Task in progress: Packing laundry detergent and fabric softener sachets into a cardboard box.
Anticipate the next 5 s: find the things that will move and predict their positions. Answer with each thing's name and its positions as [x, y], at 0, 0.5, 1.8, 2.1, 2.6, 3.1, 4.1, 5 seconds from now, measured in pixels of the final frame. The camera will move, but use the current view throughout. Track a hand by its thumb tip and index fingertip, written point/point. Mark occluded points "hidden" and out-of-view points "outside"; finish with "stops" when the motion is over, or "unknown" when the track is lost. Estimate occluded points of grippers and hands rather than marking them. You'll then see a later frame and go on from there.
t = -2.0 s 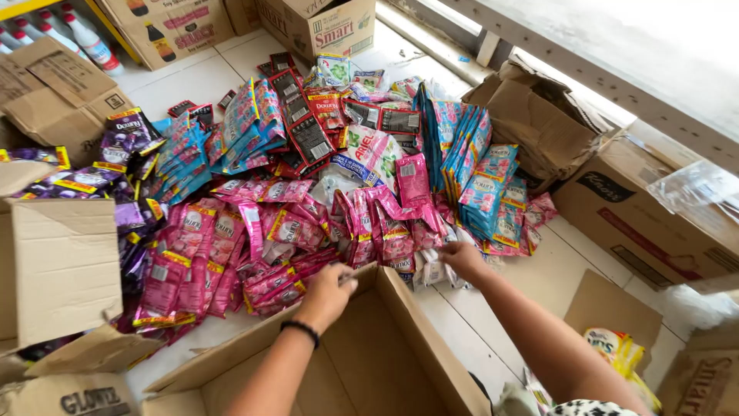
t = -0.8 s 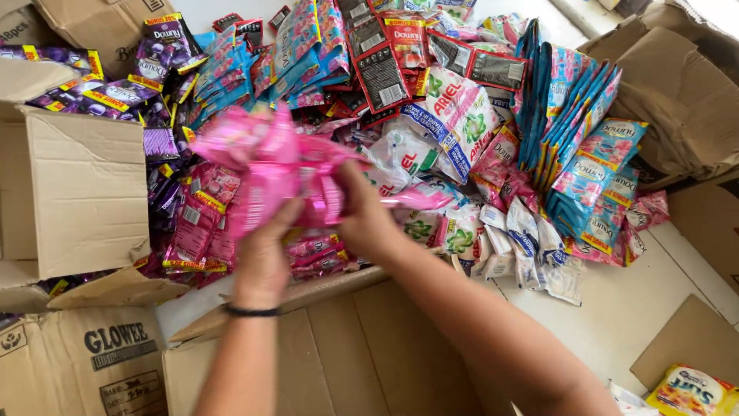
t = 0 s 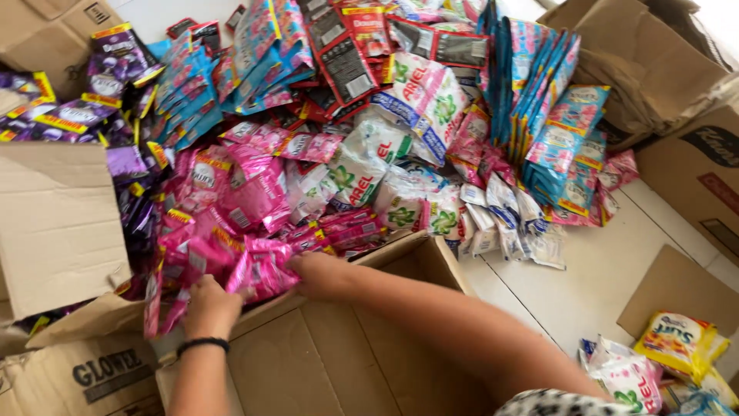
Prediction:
bunch of pink Downy sachets: [217, 266] [204, 254] stops
strip of white and pink Ariel sachets: [525, 240] [543, 246] [519, 301] [562, 296] [594, 343] outside hidden outside
left hand: [253, 283]/[212, 264] [442, 264]/[427, 232] [480, 297]/[480, 276] [489, 327]/[496, 273] [478, 295]/[483, 286] [420, 336]/[430, 301] outside outside
right hand: [293, 290]/[289, 269] [517, 237]/[526, 228] [538, 318]/[546, 302] [557, 300]/[549, 284] [574, 262]/[534, 253] [486, 333]/[479, 259] outside [339, 355]/[339, 331]

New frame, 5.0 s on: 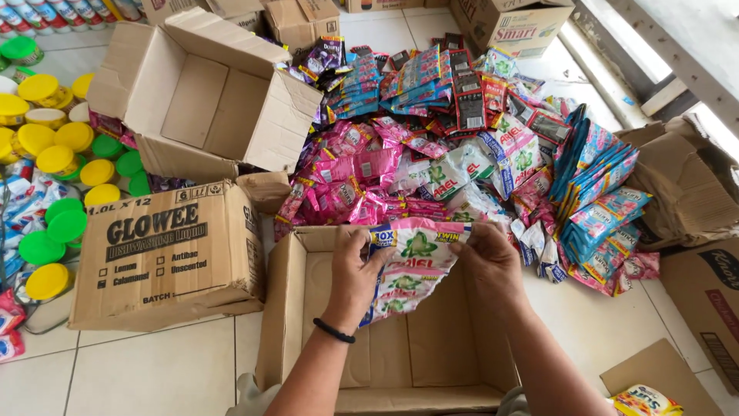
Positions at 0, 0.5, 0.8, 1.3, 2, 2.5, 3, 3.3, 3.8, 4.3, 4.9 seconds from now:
strip of white and pink Ariel sachets: [410, 263] [413, 258] [401, 266] [394, 261] [412, 278] [444, 260] [451, 255] [456, 269] [448, 274] [420, 256] [439, 283]
left hand: [394, 249]/[378, 237] [381, 240]/[377, 241] [360, 230]/[364, 232] [381, 238]/[390, 237] [395, 256]/[398, 276] [382, 235]/[393, 236] [411, 275]/[414, 266] [418, 270]/[439, 275] [418, 266]/[440, 260] [400, 253]/[411, 240] [429, 288]/[419, 254]
right hand: [457, 247]/[463, 233] [449, 258]/[454, 219] [425, 269]/[428, 240] [453, 262]/[426, 303] [445, 261]/[428, 246] [471, 243]/[460, 229] [499, 232]/[473, 217] [498, 234]/[477, 216] [462, 248]/[462, 234] [465, 262]/[455, 302] [491, 238]/[449, 234]

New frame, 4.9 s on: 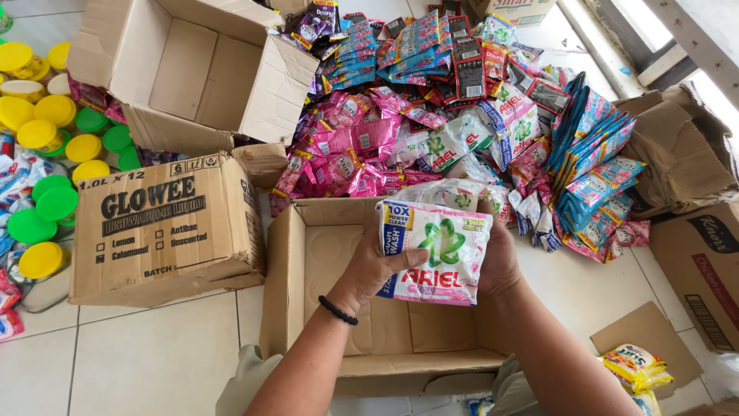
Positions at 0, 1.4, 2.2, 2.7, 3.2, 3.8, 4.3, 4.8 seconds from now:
strip of white and pink Ariel sachets: [433, 248] [409, 234] [434, 224] [451, 234] [445, 253] [443, 259] [450, 248] [450, 248]
strip of white and pink Ariel sachets: [533, 216] [533, 216] [533, 216] [533, 216] [533, 216] [533, 216] [533, 216] [515, 211]
left hand: [423, 253]/[412, 219] [379, 213]/[362, 181] [352, 205]/[398, 210] [442, 222]/[427, 212] [438, 245]/[428, 237] [433, 268]/[423, 250] [467, 237]/[465, 236] [507, 242]/[500, 230]
right hand: [486, 202]/[444, 199] [471, 209]/[409, 214] [467, 232]/[448, 222] [460, 258]/[458, 252] [444, 272]/[441, 269] [442, 270]/[429, 280] [471, 241]/[468, 245] [517, 228]/[528, 235]

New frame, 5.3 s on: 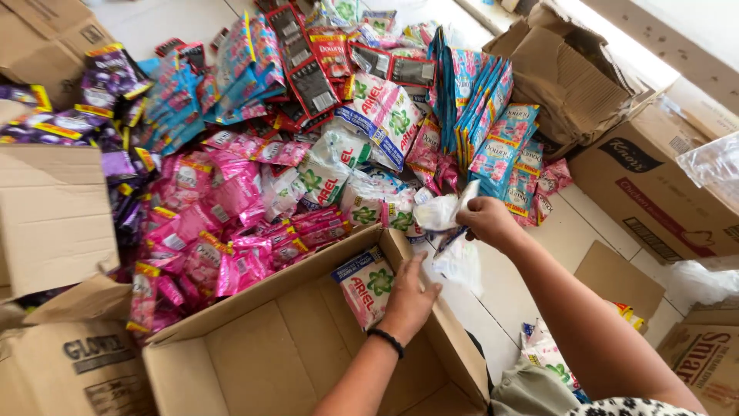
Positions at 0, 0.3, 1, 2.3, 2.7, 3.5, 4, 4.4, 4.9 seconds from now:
strip of white and pink Ariel sachets: [448, 237] [447, 300] outside outside outside outside outside outside outside
left hand: [437, 284]/[425, 255] [469, 354]/[403, 275] outside/[262, 401] outside/[259, 396] outside outside outside outside outside/[291, 404]
right hand: [458, 215]/[464, 225] [440, 272]/[459, 282] [357, 377]/[341, 378] [366, 363]/[373, 329] [358, 362]/[345, 351] [419, 329]/[375, 357] [433, 413]/[427, 369] outside/[393, 412] outside/[367, 400]

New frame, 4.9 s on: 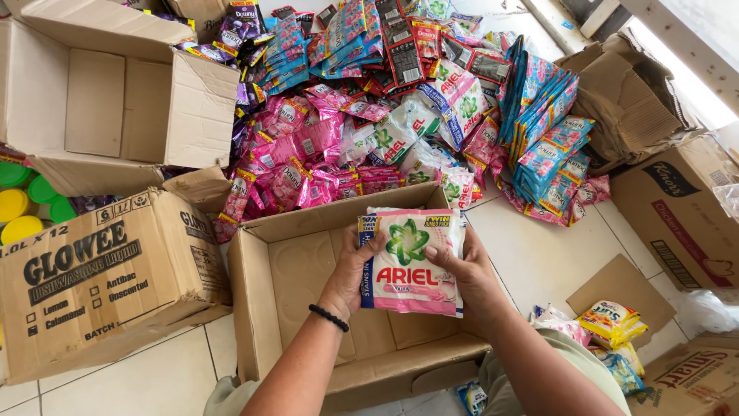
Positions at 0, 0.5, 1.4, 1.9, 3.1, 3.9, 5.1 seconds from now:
strip of white and pink Ariel sachets: [411, 261] [396, 265] [362, 253] [390, 243] [385, 244] [404, 230] [432, 292]
left hand: [381, 234]/[382, 225] [381, 254]/[380, 226] [339, 217]/[331, 209] [320, 217]/[366, 212] [362, 236]/[356, 217] [363, 221]/[370, 208] [420, 277]/[427, 259]
right hand: [428, 250]/[437, 219] [470, 234]/[454, 226] [422, 227]/[376, 236] [429, 234]/[405, 221] [442, 210]/[401, 208] [441, 204]/[424, 198] [451, 295]/[439, 291]

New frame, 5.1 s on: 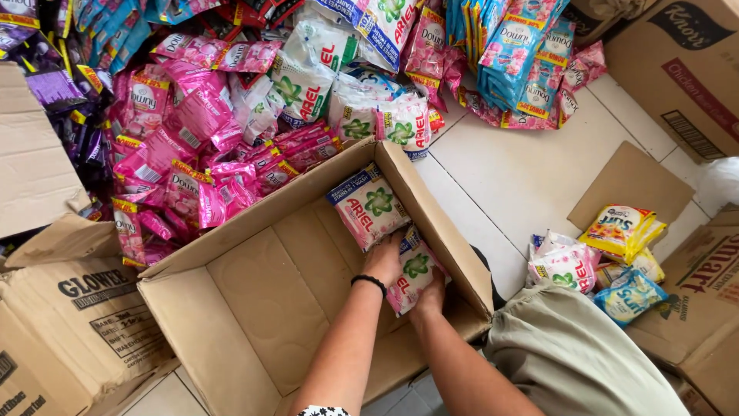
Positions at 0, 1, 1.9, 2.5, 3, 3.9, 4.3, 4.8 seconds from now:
strip of white and pink Ariel sachets: [413, 273] [405, 287] stops
strip of white and pink Ariel sachets: [390, 125] [390, 125] [402, 119] outside [226, 130] outside outside outside
left hand: [396, 258]/[401, 231] [402, 220]/[401, 214] [390, 139]/[387, 110] [418, 25]/outside [153, 129]/[163, 87] outside/[101, 337] outside/[210, 381] [241, 395]/[274, 360]
right hand: [438, 266]/[424, 261] [399, 214]/[403, 211] [409, 137]/[422, 118] [433, 15]/outside [332, 182]/[328, 65] [309, 284]/[308, 272] [304, 300]/[264, 287] [292, 382]/[292, 208]

